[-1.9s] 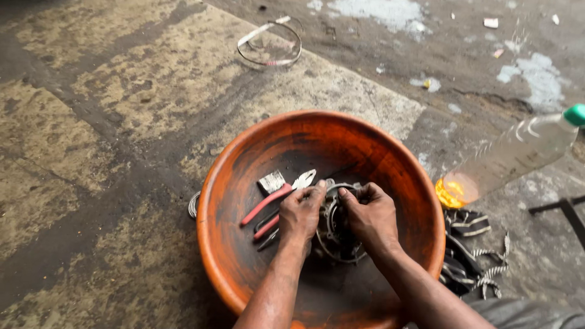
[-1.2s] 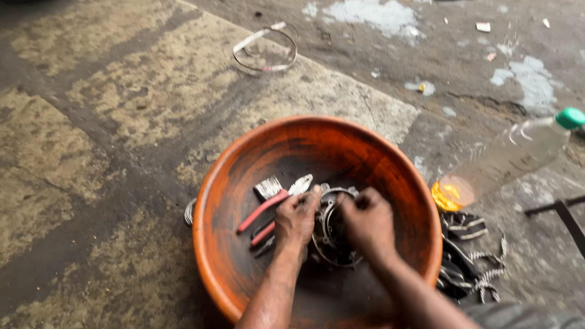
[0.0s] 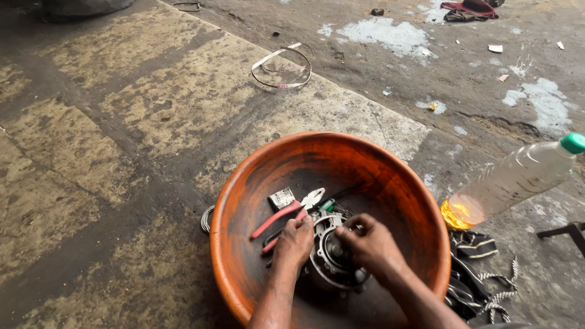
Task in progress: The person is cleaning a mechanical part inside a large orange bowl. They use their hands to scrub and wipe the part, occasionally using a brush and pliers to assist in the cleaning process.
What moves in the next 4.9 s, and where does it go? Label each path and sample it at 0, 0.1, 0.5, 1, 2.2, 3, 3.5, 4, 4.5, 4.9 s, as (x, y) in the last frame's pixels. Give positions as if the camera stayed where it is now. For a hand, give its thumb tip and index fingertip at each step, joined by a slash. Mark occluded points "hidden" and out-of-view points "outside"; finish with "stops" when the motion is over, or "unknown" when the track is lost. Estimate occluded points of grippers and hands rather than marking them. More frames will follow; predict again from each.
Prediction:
left hand: (310, 214)/(303, 225) (309, 221)/(311, 228) (310, 231)/(311, 230) (311, 226)/(313, 219) (312, 233)/(312, 229) stops
right hand: (337, 229)/(341, 230) (322, 242)/(332, 242) (322, 237)/(334, 229) (328, 238)/(330, 232) (334, 225)/(337, 223) (330, 231)/(334, 229) (318, 245)/(321, 238) (320, 237)/(323, 230) (328, 230)/(331, 225) (325, 234)/(329, 224)

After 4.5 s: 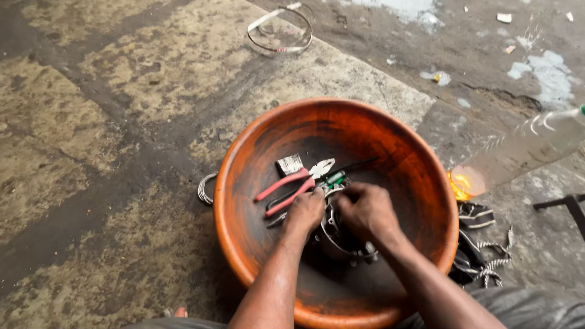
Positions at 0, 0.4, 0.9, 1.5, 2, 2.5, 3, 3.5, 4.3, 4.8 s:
right hand: (340, 198)/(341, 193) (337, 202)/(341, 192) (347, 190)/(354, 187) (339, 199)/(343, 194) (333, 203)/(338, 198) (331, 204)/(338, 197) (340, 193)/(347, 193) (352, 188)/(358, 188) (346, 197)/(346, 193) (332, 209)/(334, 201)

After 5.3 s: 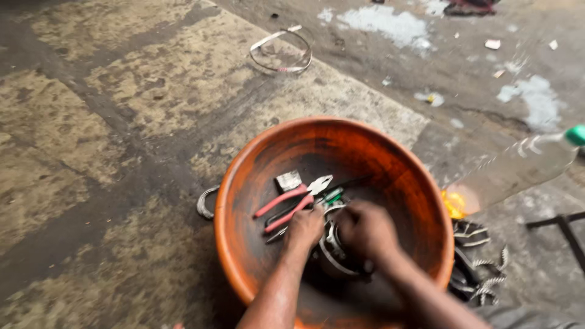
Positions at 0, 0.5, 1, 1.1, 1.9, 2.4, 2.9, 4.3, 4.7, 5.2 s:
right hand: (337, 213)/(340, 209) (353, 199)/(358, 200) (354, 204)/(362, 209) (339, 214)/(344, 210) (338, 211)/(342, 212) (341, 205)/(348, 206) (335, 206)/(341, 206) (329, 208)/(337, 202) (334, 221)/(343, 221) (328, 213)/(335, 213)

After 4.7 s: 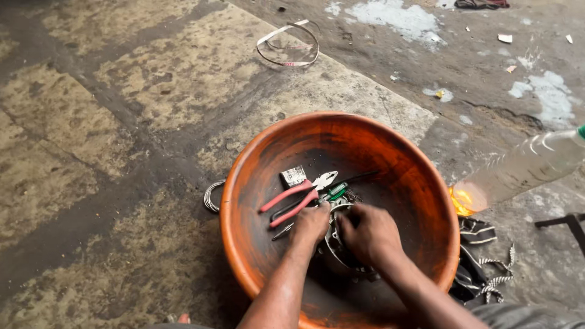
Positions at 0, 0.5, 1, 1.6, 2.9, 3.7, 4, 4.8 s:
right hand: (339, 217)/(347, 218) (332, 210)/(340, 210) (354, 243)/(353, 235) (353, 217)/(356, 208) (350, 257)/(332, 235) (355, 232)/(343, 216) (361, 229)/(345, 216) (358, 244)/(342, 226)

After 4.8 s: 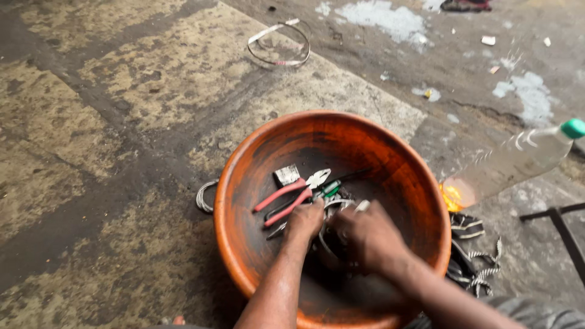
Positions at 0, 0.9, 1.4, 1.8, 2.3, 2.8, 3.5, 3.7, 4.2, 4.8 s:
left hand: (318, 199)/(315, 210) (317, 205)/(313, 211) (318, 205)/(315, 211) (316, 202)/(313, 213) (314, 205)/(313, 214) (315, 204)/(313, 213) (309, 209)/(310, 209) (314, 204)/(312, 212) (311, 208)/(311, 208) (313, 210)/(313, 210)
right hand: (351, 245)/(335, 228) (348, 241)/(329, 219) (343, 233)/(327, 217) (352, 243)/(333, 226) (348, 230)/(326, 214) (342, 224)/(326, 214) (348, 244)/(333, 231) (351, 222)/(340, 208) (346, 238)/(333, 219) (347, 235)/(336, 219)

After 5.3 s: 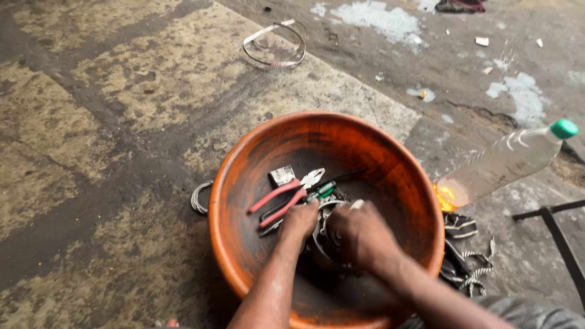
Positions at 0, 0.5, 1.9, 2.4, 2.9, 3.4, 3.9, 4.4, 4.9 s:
right hand: (342, 237)/(336, 230) (332, 248)/(319, 227) (352, 228)/(342, 217) (339, 244)/(320, 228) (329, 251)/(322, 234) (333, 248)/(319, 232) (345, 233)/(330, 222) (350, 229)/(344, 223) (361, 226)/(349, 219)

